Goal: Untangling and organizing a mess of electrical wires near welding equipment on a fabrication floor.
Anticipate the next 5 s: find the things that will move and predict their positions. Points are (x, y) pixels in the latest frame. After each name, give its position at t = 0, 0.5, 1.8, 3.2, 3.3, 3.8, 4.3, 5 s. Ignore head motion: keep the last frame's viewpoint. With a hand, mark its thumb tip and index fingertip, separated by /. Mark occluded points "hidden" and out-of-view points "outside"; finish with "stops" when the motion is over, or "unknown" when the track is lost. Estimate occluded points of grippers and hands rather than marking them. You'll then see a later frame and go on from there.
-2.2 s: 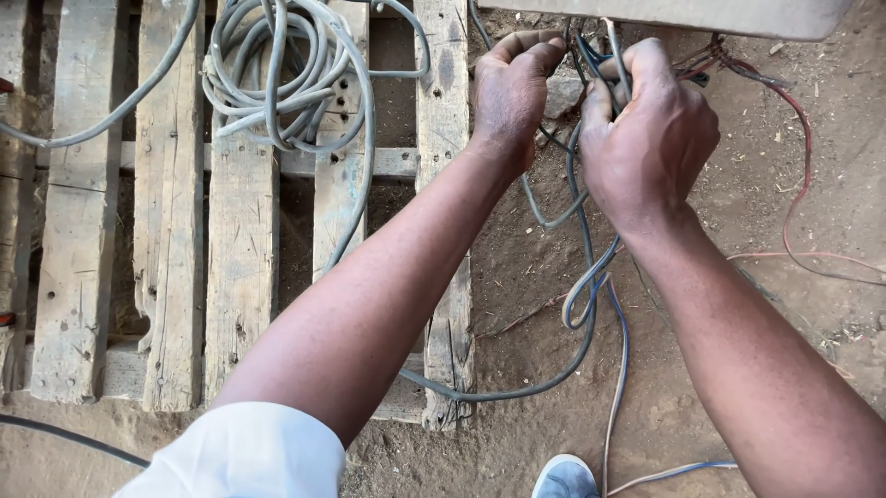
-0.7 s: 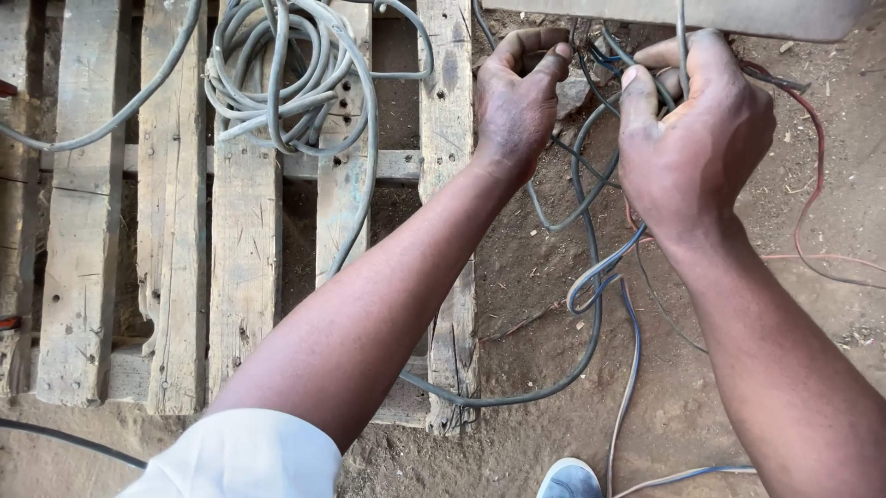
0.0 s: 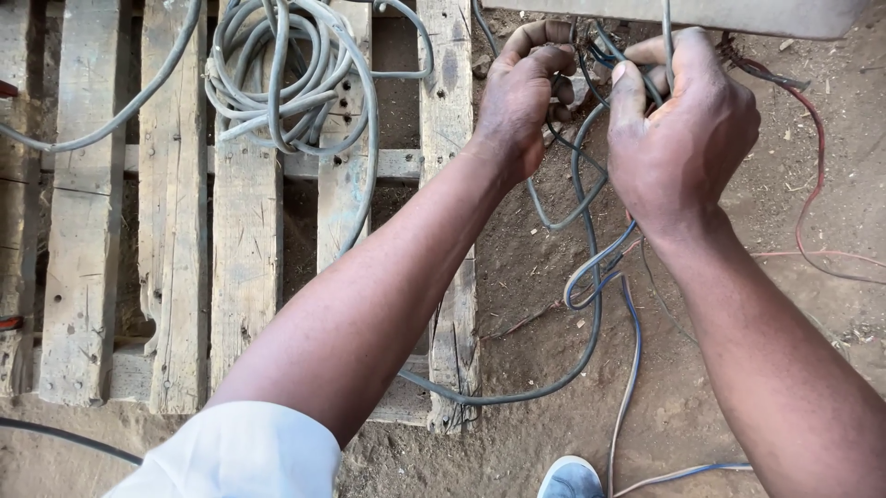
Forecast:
grey and blue twin cable with stripped ends: (626, 235) (621, 235) (613, 235) (612, 228) (612, 228) (605, 225) (607, 221) (607, 217)
left hand: (568, 61)/(567, 39) (568, 59)/(579, 37) (567, 47)/(570, 43) (568, 44)/(570, 44) (568, 42)/(565, 44) (564, 36)/(576, 41) (557, 55)/(572, 35) (568, 61)/(573, 36)

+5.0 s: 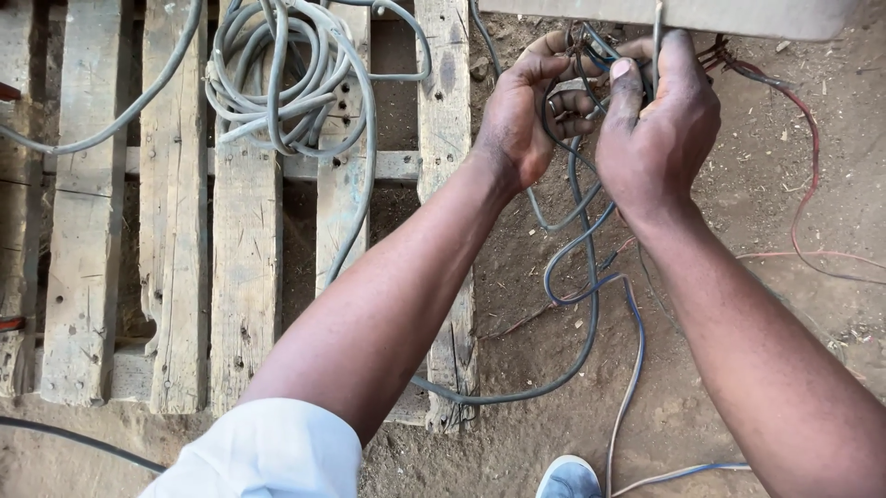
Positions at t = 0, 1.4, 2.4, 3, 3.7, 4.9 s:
grey and blue twin cable with stripped ends: (604, 219) (604, 239) (591, 249) (589, 246) (598, 245) (574, 272)
tangle of black and blue wires: (587, 58) (587, 64) (584, 72) (582, 68) (581, 67) (598, 82)
left hand: (565, 66)/(570, 41) (567, 39)/(575, 46) (567, 55)/(566, 48) (562, 82)/(574, 53) (574, 67)/(568, 64) (571, 70)/(568, 66)
right hand: (629, 67)/(628, 56) (623, 80)/(615, 85) (590, 104)/(585, 96) (591, 101)/(587, 91) (589, 94)/(590, 91) (577, 125)/(584, 140)

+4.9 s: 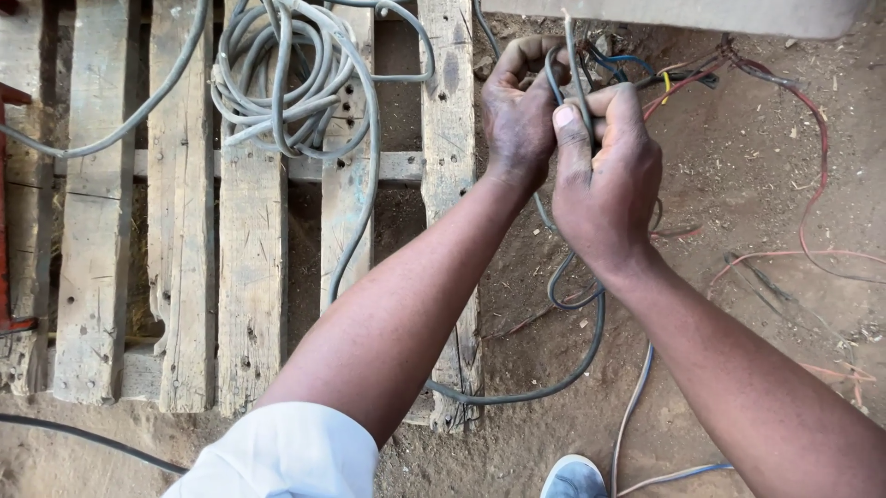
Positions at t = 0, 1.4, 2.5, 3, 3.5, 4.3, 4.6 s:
grey and blue twin cable with stripped ends: (569, 257) (557, 281) (647, 259) (634, 265) (602, 273) (620, 265) (619, 269)
left hand: (565, 55)/(562, 50) (554, 85)/(545, 46) (708, 132)/(714, 140) (696, 137)/(708, 149) (720, 112)/(711, 62) (722, 98)/(711, 68) (717, 96)/(706, 71)
right hand: (569, 108)/(577, 123) (580, 170)/(575, 173) (685, 187)/(671, 176) (711, 126)/(719, 111) (722, 110)/(720, 99) (736, 91)/(723, 88) (736, 90)/(723, 87)

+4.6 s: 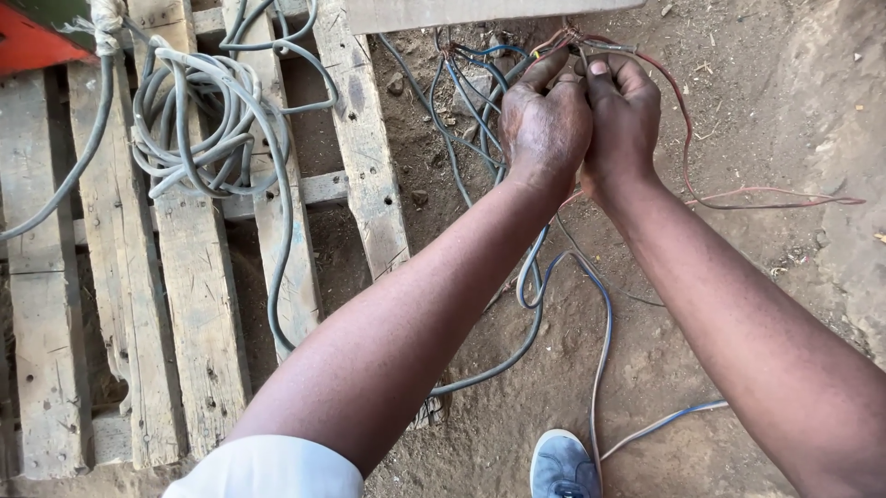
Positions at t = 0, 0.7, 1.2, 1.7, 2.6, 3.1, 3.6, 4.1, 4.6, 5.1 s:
grey and blue twin cable with stripped ends: (537, 243) (536, 252) (533, 247) (518, 251) (540, 235) (547, 229) (547, 229) (547, 228) (546, 227) (552, 222)
left hand: (571, 74)/(566, 54) (570, 77)/(573, 57) (561, 74)/(569, 54) (554, 75)/(564, 60) (553, 68)/(556, 49) (567, 58)/(570, 49) (578, 62)/(579, 52) (574, 61)/(580, 55) stops
right hand: (594, 65)/(582, 65) (586, 71)/(582, 77) (585, 90)/(582, 80) (601, 77)/(599, 83) (604, 69)/(594, 78) (603, 60)/(591, 64) (604, 57)/(590, 61) (604, 58)/(587, 58) (605, 54)/(595, 72) (607, 55)/(590, 61)

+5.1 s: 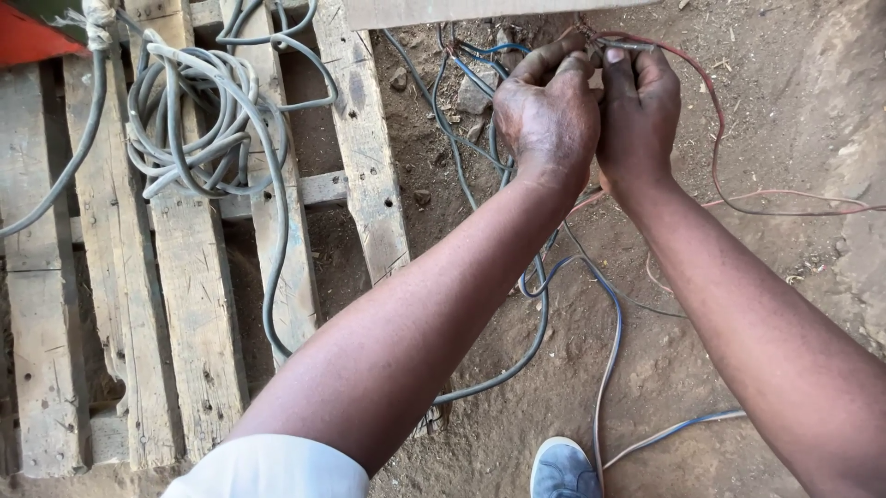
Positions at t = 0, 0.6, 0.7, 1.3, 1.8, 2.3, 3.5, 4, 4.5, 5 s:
grey and blue twin cable with stripped ends: (554, 224) (554, 222) (555, 222) (556, 213) (543, 217) (533, 232) (516, 239) (524, 232) stops
thin red wires: (684, 55) (687, 47) (691, 47) (692, 43) (680, 51) (670, 65) (661, 53) (648, 51) (636, 72) (610, 79)
left hand: (578, 51)/(582, 53) (573, 44)/(569, 59) (574, 39)/(570, 55) (583, 40)/(575, 50) (591, 37)/(583, 56) (581, 44)/(570, 69) (592, 44)/(590, 41) (587, 58)/(582, 38) (585, 54)/(573, 38) (585, 51)/(574, 39)
right hand: (615, 49)/(597, 55) (611, 47)/(599, 47) (611, 46)/(601, 46) (608, 50)/(606, 43) (600, 56)/(601, 57) (596, 82)/(599, 61) (588, 109)/(576, 97) (666, 46)/(661, 30) (595, 32)/(602, 9) (592, 37)/(602, 29)

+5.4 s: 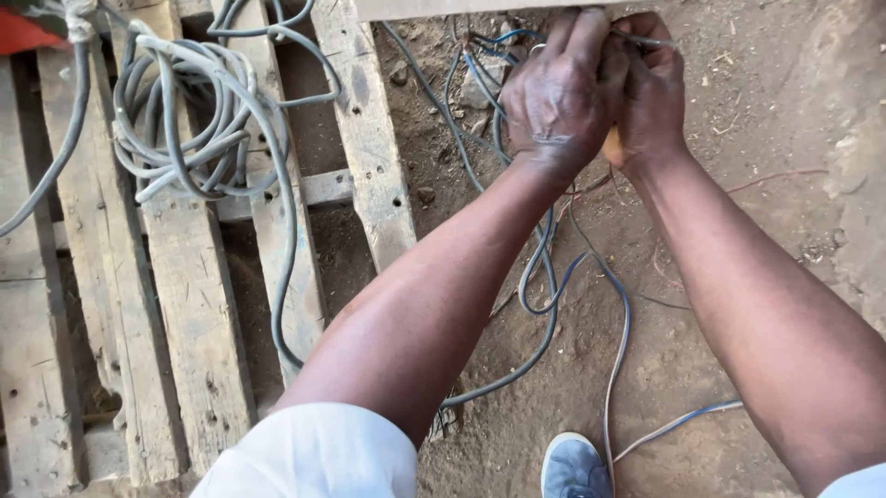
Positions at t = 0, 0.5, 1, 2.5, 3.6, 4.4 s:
grey and blue twin cable with stripped ends: (544, 241) (543, 244) (542, 259) (540, 265) (541, 238) (540, 234)
left hand: (616, 51)/(604, 29) (616, 65)/(614, 42) (628, 92)/(622, 48) (446, 109)/(446, 109) (464, 52)/(456, 35) (447, 57)/(446, 40)
right hand: (604, 37)/(616, 40) (604, 47)/(616, 43) (611, 40)/(614, 39) (500, 131)/(515, 114) (501, 48)/(497, 38) (503, 47)/(497, 37)

